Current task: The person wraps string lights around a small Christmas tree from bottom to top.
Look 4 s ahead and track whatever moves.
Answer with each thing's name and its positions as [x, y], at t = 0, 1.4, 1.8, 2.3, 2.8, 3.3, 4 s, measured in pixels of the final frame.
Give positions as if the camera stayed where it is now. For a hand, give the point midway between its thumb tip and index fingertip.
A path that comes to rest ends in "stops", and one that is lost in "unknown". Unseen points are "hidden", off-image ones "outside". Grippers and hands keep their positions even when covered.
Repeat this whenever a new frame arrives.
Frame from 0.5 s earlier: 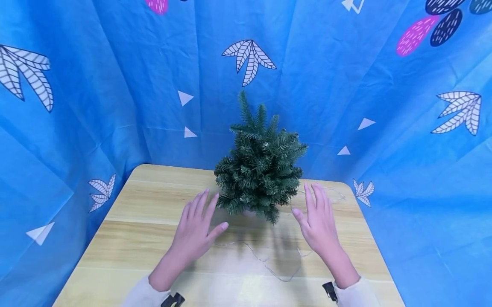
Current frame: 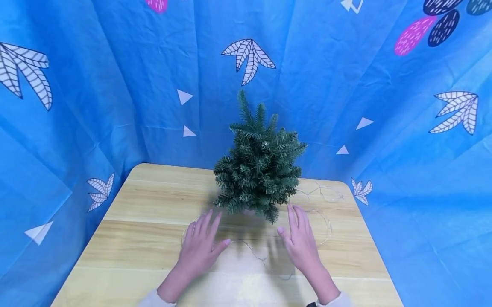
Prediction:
white string lights: [326, 237] [326, 237] [299, 254] [300, 255] [300, 256] [300, 255] [283, 232]
left hand: [221, 228] [215, 242] [213, 245] [214, 250] [213, 251] [214, 251] [205, 250]
right hand: [281, 217] [246, 252] [248, 258] [250, 253] [251, 253] [258, 248] [286, 233]

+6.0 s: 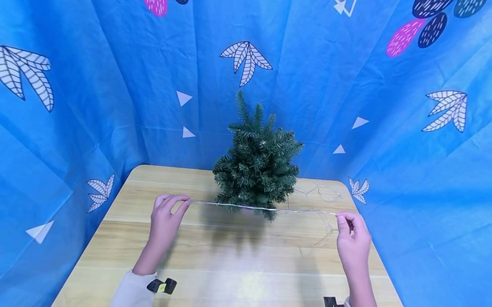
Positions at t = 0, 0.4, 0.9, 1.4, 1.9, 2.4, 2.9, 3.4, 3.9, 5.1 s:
white string lights: [300, 211] [307, 208] [316, 204] [322, 205] [323, 209] [325, 208] [338, 204] [342, 204] [344, 203] [351, 182]
left hand: [185, 202] [195, 191] [207, 186] [221, 186] [228, 187] [251, 197] [316, 209] [337, 202] [341, 200] [349, 168]
right hand: [337, 217] [351, 216] [364, 213] [374, 213] [374, 213] [363, 212] [352, 212] [344, 210] [343, 206] [346, 205]

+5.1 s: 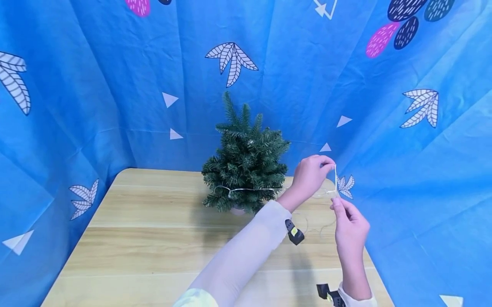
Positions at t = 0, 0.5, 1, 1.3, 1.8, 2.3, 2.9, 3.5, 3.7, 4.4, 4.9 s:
white string lights: [336, 177] [334, 176] [333, 172] [329, 169] [331, 181] [331, 180] [343, 180] [350, 181] [350, 180] [343, 157] [333, 143]
left hand: [334, 165] [332, 153] [330, 149] [326, 148] [321, 157] [320, 154] [336, 160] [349, 180] [349, 181] [341, 144] [332, 122]
right hand: [332, 200] [330, 205] [334, 210] [335, 211] [347, 200] [359, 197] [354, 195] [351, 183] [351, 182] [338, 178] [329, 185]

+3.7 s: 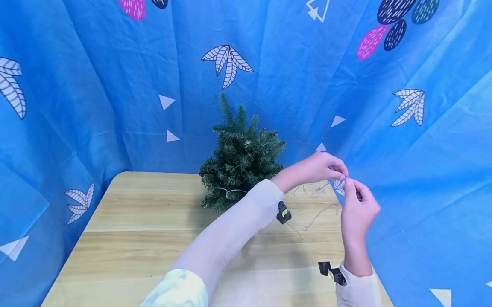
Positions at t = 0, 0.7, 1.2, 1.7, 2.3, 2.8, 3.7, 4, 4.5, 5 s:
white string lights: [345, 177] [337, 156] [328, 142] [308, 129] [288, 125] [277, 124] [273, 144] [272, 144] [293, 170] [295, 173]
left hand: [344, 179] [335, 143] [326, 122] [301, 107] [276, 95] [261, 91] [258, 101] [271, 120] [290, 168] [290, 171]
right hand: [346, 180] [334, 176] [324, 183] [315, 187] [308, 190] [303, 191] [302, 189] [300, 188] [297, 186] [298, 184]

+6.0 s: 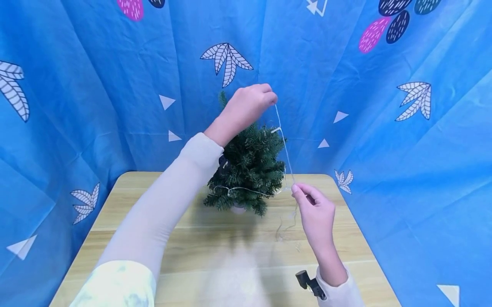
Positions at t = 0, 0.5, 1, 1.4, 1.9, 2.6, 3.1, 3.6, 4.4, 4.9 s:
white string lights: [280, 128] [275, 113] [270, 112] [259, 105] [243, 116] [229, 130] [223, 145] [216, 157] [211, 173] [226, 189]
left hand: [271, 101] [268, 82] [260, 81] [247, 73] [221, 70] [196, 82] [180, 99] [170, 119] [154, 145] [180, 160]
right hand: [291, 188] [286, 190] [287, 192] [284, 194] [278, 195] [276, 205] [276, 210] [282, 211] [292, 209] [312, 207]

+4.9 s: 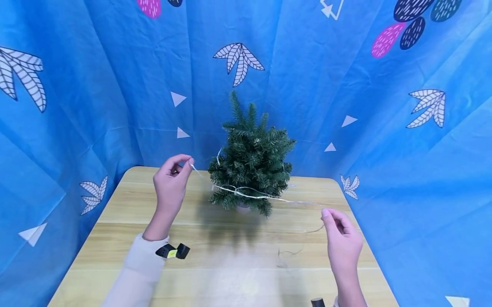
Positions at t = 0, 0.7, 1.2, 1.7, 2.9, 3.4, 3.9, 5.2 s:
white string lights: [234, 190] [238, 188] [248, 188] [253, 190] [251, 187] [250, 186] [292, 187] [301, 154]
left hand: [188, 159] [212, 166] [239, 167] [243, 173] [310, 189] [315, 188] [313, 165] [326, 110]
right hand: [322, 212] [349, 207] [354, 200] [349, 198] [319, 199] [314, 201] [311, 207] [310, 213]

